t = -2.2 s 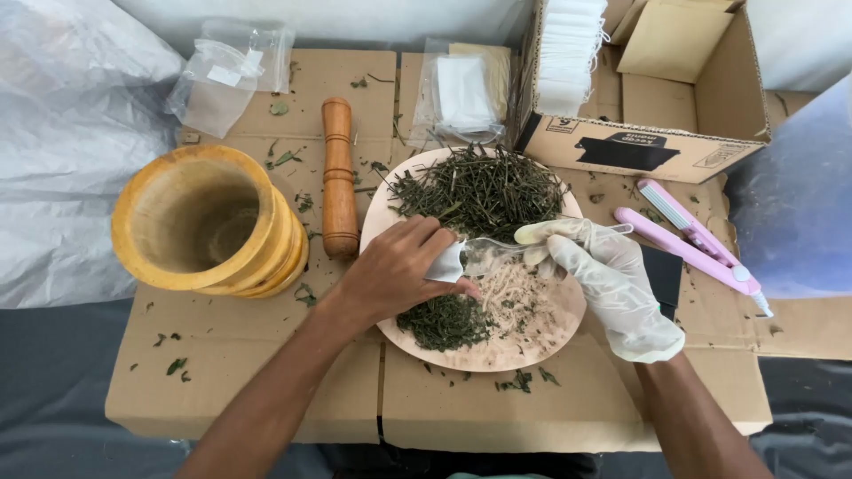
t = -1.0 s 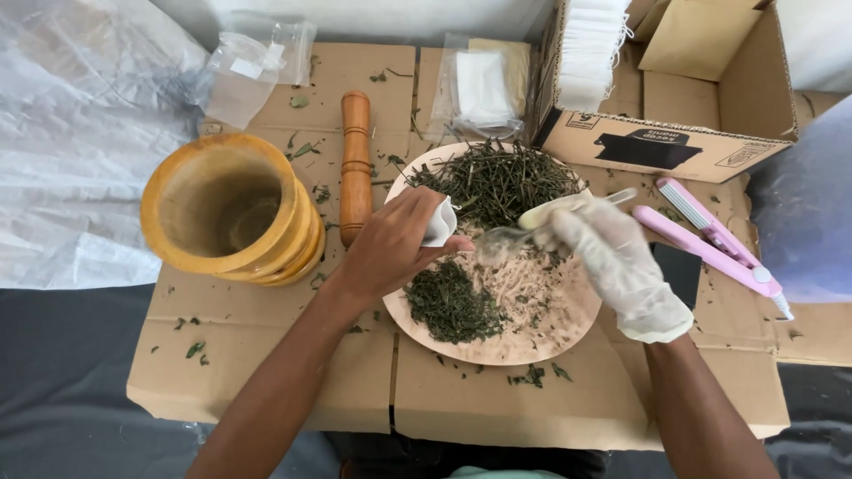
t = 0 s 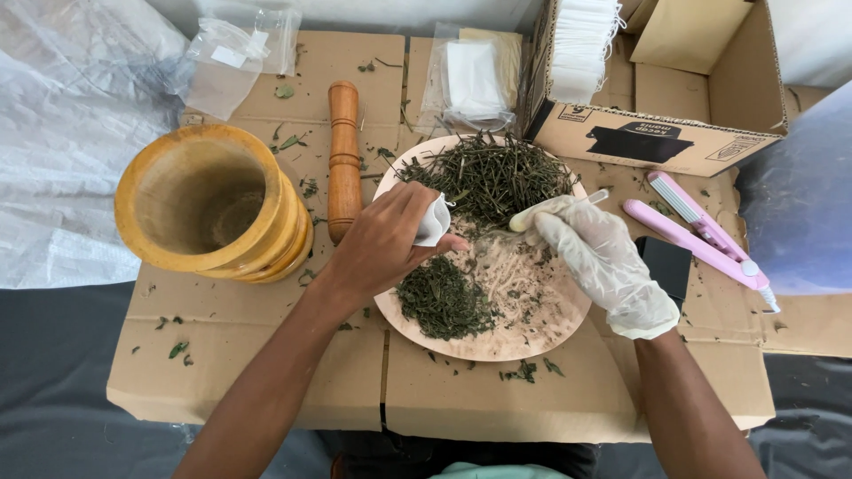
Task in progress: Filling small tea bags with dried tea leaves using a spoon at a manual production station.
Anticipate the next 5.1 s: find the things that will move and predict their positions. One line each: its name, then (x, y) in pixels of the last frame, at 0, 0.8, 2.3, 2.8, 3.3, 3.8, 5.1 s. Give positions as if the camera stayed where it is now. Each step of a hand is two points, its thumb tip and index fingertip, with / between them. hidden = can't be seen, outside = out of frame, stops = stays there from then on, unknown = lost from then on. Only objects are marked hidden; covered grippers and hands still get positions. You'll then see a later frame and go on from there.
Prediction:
small white tea bag: (431, 222) (433, 222) (437, 227) (440, 231) (440, 237) (446, 249) (450, 249)
clear plastic spoon: (524, 233) (536, 228) (514, 262) (508, 265) (508, 267) (546, 234) (508, 234)
left hand: (463, 247)/(438, 207) (464, 249)/(439, 207) (467, 253)/(444, 216) (467, 262)/(445, 218) (464, 252)/(446, 218) (451, 254)/(457, 230) (451, 258)/(457, 227)
right hand: (529, 215)/(513, 221) (542, 211)/(526, 221) (514, 242)/(508, 254) (514, 252)/(504, 266) (528, 241)/(519, 260) (571, 204)/(542, 210) (538, 237)/(517, 241)

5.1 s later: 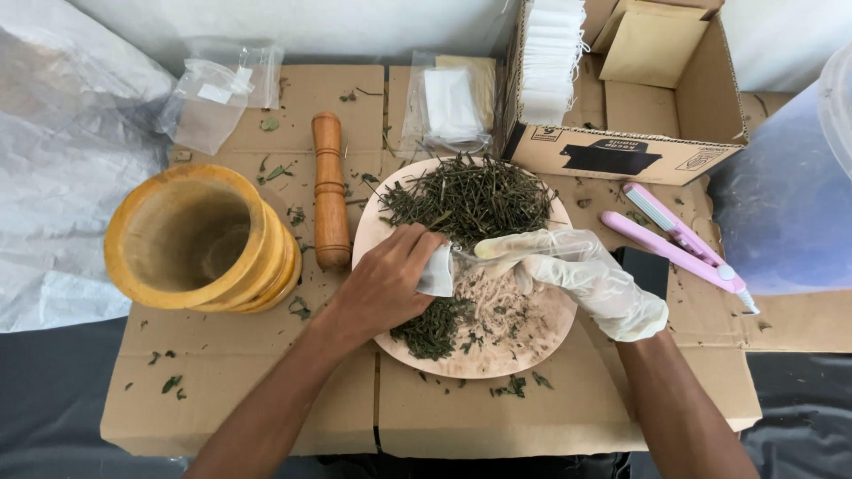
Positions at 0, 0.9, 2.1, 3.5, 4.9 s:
small white tea bag: (437, 271) (434, 265) (420, 254) (420, 250) (428, 258)
clear plastic spoon: (487, 258) (456, 256) (500, 244) (482, 271) (454, 243)
left hand: (438, 280)/(442, 250) (443, 272)/(441, 236) (449, 256)/(427, 235) (438, 255)/(425, 231) (444, 271)/(438, 232)
right hand: (514, 260)/(497, 264) (479, 259)/(466, 253) (519, 221)/(500, 229) (488, 251)/(478, 255) (458, 236)/(444, 233)

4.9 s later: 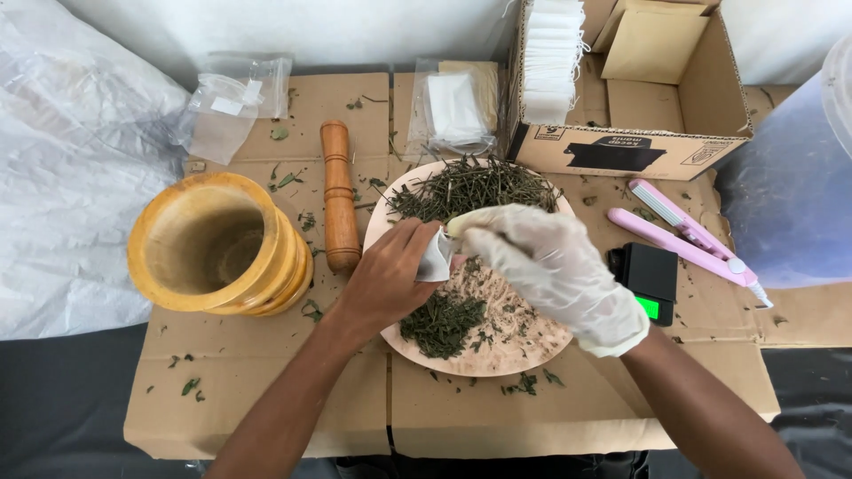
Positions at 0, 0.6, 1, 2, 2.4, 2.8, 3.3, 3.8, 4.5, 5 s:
small white tea bag: (435, 258) (427, 249) (426, 251) (435, 264) (436, 263) (429, 261) (427, 258) (429, 255) (441, 252) (468, 243)
clear plastic spoon: (459, 241) (518, 219) (500, 257) (529, 232) (486, 245) (499, 248) (521, 274) (559, 348) (539, 349) (539, 349)
left hand: (451, 270)/(444, 232) (441, 255)/(435, 221) (442, 251)/(435, 226) (447, 269)/(447, 239) (442, 268)/(445, 235) (441, 265)/(438, 237) (448, 263)/(423, 259) (448, 265)/(429, 246) (459, 270)/(441, 226) (449, 249)/(449, 253)
right hand: (463, 234)/(449, 231) (536, 194)/(518, 209) (503, 229)/(494, 250) (548, 192)/(525, 213) (500, 234)/(481, 241) (539, 240)/(519, 229) (524, 283)/(517, 264) (578, 349)/(536, 274) (470, 248)/(474, 232) (455, 265)/(458, 229)

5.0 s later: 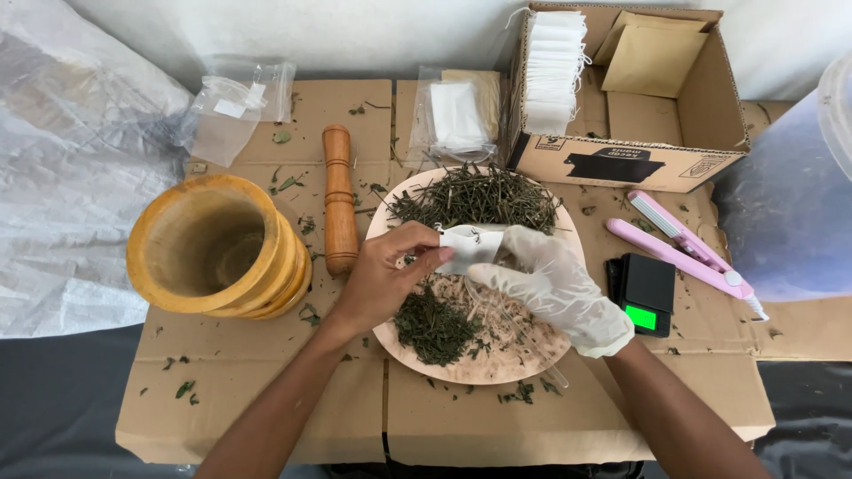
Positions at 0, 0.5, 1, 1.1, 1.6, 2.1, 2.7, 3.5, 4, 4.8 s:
small white tea bag: (469, 249) (466, 250) (459, 281) (464, 277) (477, 238) (461, 242) (468, 252) (438, 256) (434, 261) (452, 278)
clear plastic spoon: (538, 354) (538, 354) (538, 354) (538, 354) (538, 354) (538, 354) (538, 354) (521, 268) (520, 264) (510, 285)
left hand: (449, 255)/(449, 259) (449, 253)/(446, 259) (432, 233)/(425, 252) (433, 231)/(418, 256) (448, 255)/(448, 249) (451, 257)/(447, 252) (447, 252)/(448, 254) (440, 254)/(435, 227) (440, 258)/(445, 237) (447, 264)/(463, 215)
right hand: (455, 271)/(458, 235) (457, 287)/(455, 271) (470, 318)/(468, 300) (475, 311)/(469, 291) (470, 275)/(448, 266) (461, 285)/(447, 256) (438, 310)/(449, 259) (517, 284)/(527, 270) (513, 300)/(510, 278) (498, 305)/(495, 282)

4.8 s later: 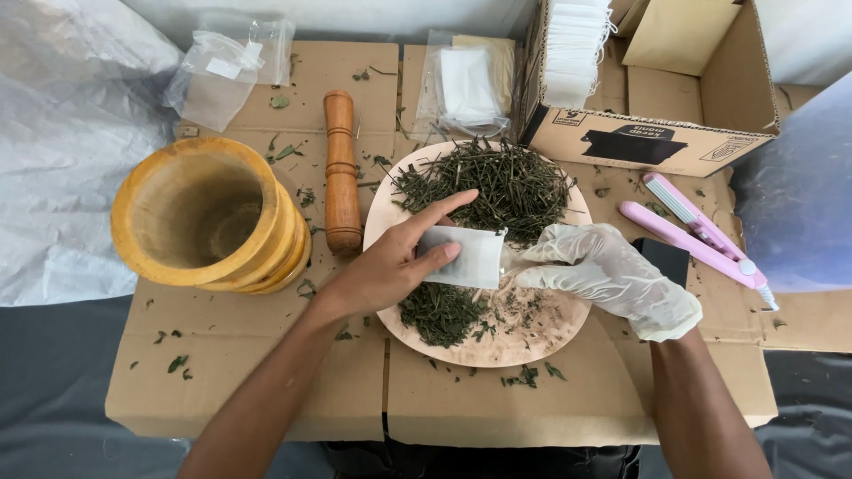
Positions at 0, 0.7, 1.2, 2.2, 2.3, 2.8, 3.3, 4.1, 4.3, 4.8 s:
small white tea bag: (462, 257) (464, 272) (469, 278) (451, 273) (456, 273) (458, 270) (444, 263) (457, 252) (465, 258) (482, 242)
clear plastic spoon: (523, 266) (513, 278) (515, 280) (510, 288) (516, 287) (519, 290) (505, 288) stops
left hand: (458, 242)/(476, 191) (473, 269)/(481, 226) (476, 268)/(487, 243) (464, 258)/(472, 232) (465, 256)/(473, 232) (465, 257)/(472, 231) (459, 258)/(463, 221) (460, 239)/(461, 216) (468, 246)/(468, 220) (467, 243)/(467, 223)
right hand: (508, 287)/(505, 264) (494, 298)/(494, 280) (510, 305)/(505, 280) (517, 300)/(505, 289) (511, 294)/(498, 283) (520, 302)/(508, 293) (521, 306)/(514, 278) (491, 288)/(495, 242) (495, 261)/(498, 241) (492, 252)/(501, 238)

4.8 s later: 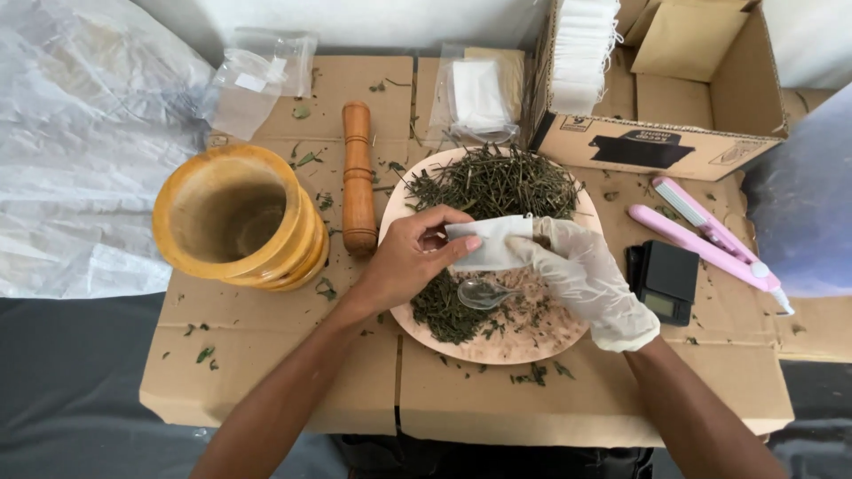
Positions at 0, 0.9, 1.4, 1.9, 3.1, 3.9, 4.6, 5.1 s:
small white tea bag: (490, 243) (508, 228) (510, 230) (504, 226) (501, 230) (511, 231) (503, 233) (501, 242)
left hand: (475, 243)/(475, 225) (488, 254)/(482, 254) (490, 257)/(479, 236) (485, 251)/(476, 230) (485, 249)/(476, 250) (485, 245)/(485, 242) (490, 251)/(478, 251) (488, 252)/(480, 254)
right hand: (500, 252)/(509, 240) (478, 260)/(492, 233) (474, 273)/(481, 237) (488, 261)/(494, 242) (486, 282)/(494, 253) (498, 271)/(494, 258) (505, 261)/(498, 252) (495, 245)/(489, 234)

